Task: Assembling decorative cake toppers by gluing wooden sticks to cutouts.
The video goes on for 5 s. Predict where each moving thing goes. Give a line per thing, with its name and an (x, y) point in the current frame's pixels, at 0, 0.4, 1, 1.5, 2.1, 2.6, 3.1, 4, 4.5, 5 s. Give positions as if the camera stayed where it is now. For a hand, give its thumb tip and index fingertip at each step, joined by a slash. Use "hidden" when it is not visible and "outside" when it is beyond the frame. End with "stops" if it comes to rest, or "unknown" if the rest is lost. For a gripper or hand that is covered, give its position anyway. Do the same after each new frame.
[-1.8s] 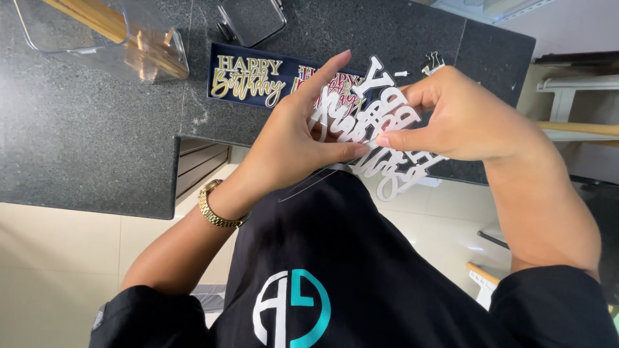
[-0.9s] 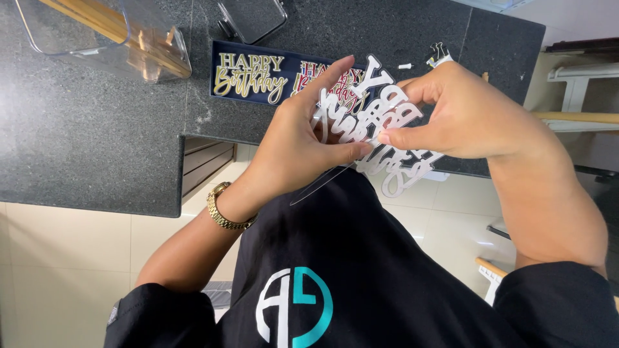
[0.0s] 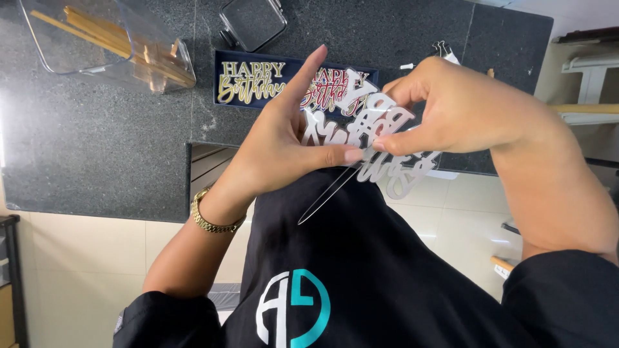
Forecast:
gold glitter Happy Birthday cake topper with white back and clear stick: (370, 130) (363, 122) (354, 87) (346, 57) (347, 59) (356, 56) (332, 34) outside outside outside
left hand: (358, 153)/(324, 48) (359, 143)/(326, 34) (346, 106)/(283, 7) (341, 86)/(269, 10) (344, 89)/(277, 15) (347, 90)/(278, 9) (307, 73)/(288, 38) (359, 91)/(332, 37) (333, 34)/outside outside/(192, 53)
right hand: (377, 144)/(396, 149) (369, 129)/(415, 115) (465, 77)/(478, 37) (360, 136)/(356, 130) (356, 138)/(355, 132) (398, 115)/(391, 96) (404, 120)/(431, 93) (362, 74)/(366, 70) outside outside

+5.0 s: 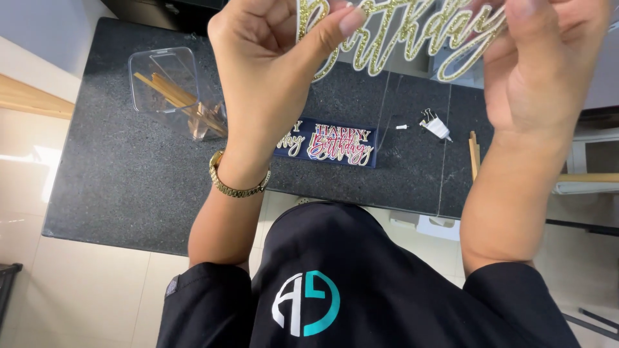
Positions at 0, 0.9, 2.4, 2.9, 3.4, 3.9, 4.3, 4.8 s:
gold glitter Happy Birthday cake topper with white back and clear stick: (406, 21) (396, 12) outside (529, 3) (434, 37) (320, 108) (314, 145) (320, 179)
left hand: (356, 10)/(282, 54) outside/(260, 39) (305, 47)/(303, 30) (306, 53)/(311, 38) (330, 56)/(353, 57) (308, 112)/(307, 89) (298, 154)/(305, 134) (308, 180)/(317, 193)
right hand: outside (459, 17)/(446, 14) outside/(605, 49) (544, 34)/(534, 61) (450, 69)/(450, 68) (341, 181)/(346, 147) (349, 177)/(346, 158) (359, 196)/(356, 186)

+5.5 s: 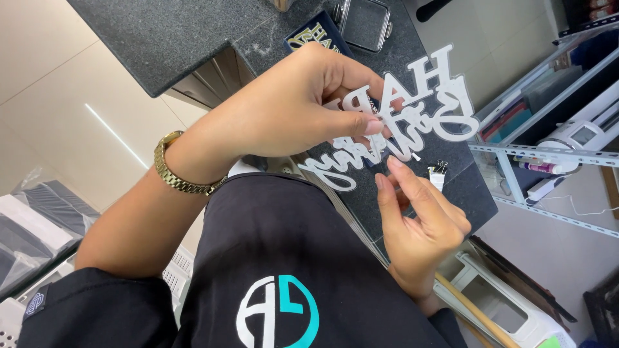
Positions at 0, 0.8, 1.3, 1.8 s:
gold glitter Happy Birthday cake topper with white back and clear stick: (389, 121) (394, 121) (400, 118) (398, 93)
left hand: (389, 126)/(375, 136) (390, 125)/(376, 139) (396, 121)/(376, 132) (394, 100)/(379, 108)
right hand: (381, 174)/(394, 163) (382, 173)/(395, 161) (385, 171)/(399, 159) (416, 173)/(430, 157)

